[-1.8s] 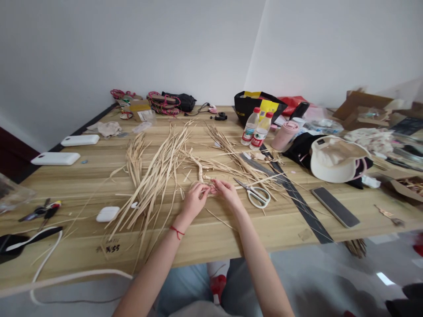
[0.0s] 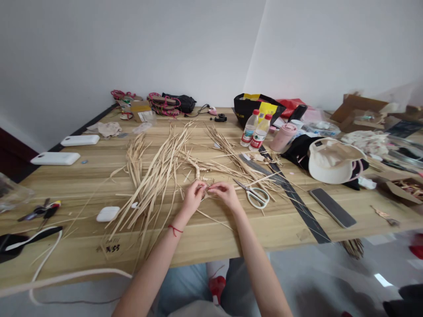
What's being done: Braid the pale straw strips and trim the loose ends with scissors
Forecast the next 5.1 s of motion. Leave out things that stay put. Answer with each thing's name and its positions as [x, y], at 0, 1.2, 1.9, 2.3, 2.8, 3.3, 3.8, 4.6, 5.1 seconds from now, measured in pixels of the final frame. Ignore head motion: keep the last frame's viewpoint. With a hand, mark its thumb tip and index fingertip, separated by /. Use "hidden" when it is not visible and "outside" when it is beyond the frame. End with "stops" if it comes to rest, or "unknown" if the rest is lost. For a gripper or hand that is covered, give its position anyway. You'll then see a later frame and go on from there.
right hand: [210, 192]/[210, 189] [213, 188]/[212, 181] [214, 185]/[212, 183] [214, 185]/[212, 194] [212, 185]/[212, 194] [212, 185]/[211, 193] [214, 183]/[212, 185] [209, 188]/[211, 186] [209, 188]/[211, 187]

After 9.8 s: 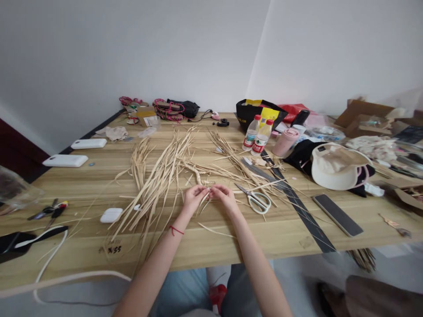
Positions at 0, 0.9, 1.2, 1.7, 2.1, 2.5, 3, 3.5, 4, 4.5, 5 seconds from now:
white-handled scissors: [254, 198] [254, 198] [254, 198] [253, 195] [258, 199] [266, 180] [233, 204] [227, 202] stops
right hand: [213, 189]/[211, 189] [215, 190]/[215, 193] [216, 191]/[215, 193] [252, 195]/[250, 190] [259, 206]/[255, 195] [269, 189]/[272, 179] [231, 210]/[232, 201] [225, 209]/[225, 198] [227, 210]/[225, 199] [231, 210]/[229, 201] [227, 210]/[227, 201]

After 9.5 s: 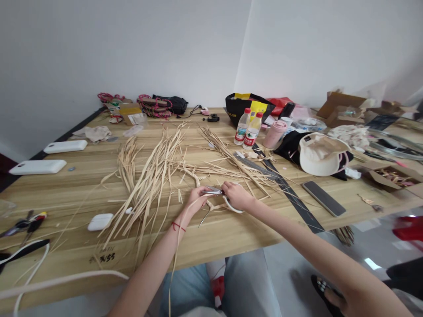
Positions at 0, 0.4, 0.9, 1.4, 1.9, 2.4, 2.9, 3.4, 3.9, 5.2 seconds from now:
white-handled scissors: [223, 195] [223, 195] [224, 196] [225, 194] [234, 191] [226, 184] [224, 184] [226, 184] [225, 184] [233, 197]
left hand: [214, 195]/[213, 194] [214, 195]/[213, 194] [214, 195]/[212, 194] [215, 194]/[213, 192] [214, 193]/[212, 191] [215, 196]/[215, 193] [215, 197]/[215, 195] [215, 196]/[214, 194] [213, 194]/[213, 192] [206, 199]/[212, 194]
right hand: [220, 204]/[223, 193] [223, 203]/[223, 189] [224, 200]/[224, 191] [227, 195]/[224, 190] [234, 191]/[233, 189] [218, 190]/[215, 190] [216, 191]/[215, 192] [217, 191]/[214, 191] [215, 192]/[215, 191] [228, 205]/[229, 196]

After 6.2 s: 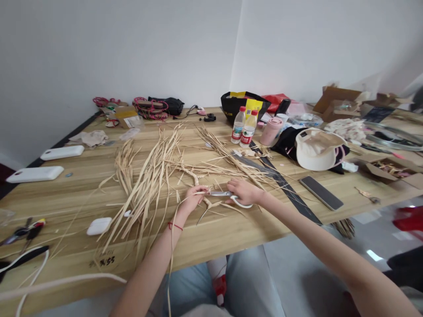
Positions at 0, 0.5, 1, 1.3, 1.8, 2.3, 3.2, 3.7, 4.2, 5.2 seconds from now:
white-handled scissors: [231, 196] [236, 199] [236, 198] [236, 198] [235, 199] [235, 198] [235, 198] [242, 193] [224, 188] [232, 191]
right hand: [227, 203]/[230, 196] [230, 209]/[233, 208] [231, 207]/[233, 204] [237, 201]/[234, 203] [232, 207]/[230, 206] [239, 204]/[230, 203] [235, 201]/[232, 200] [235, 194]/[236, 194] [213, 191]/[212, 191] [221, 194]/[223, 194]

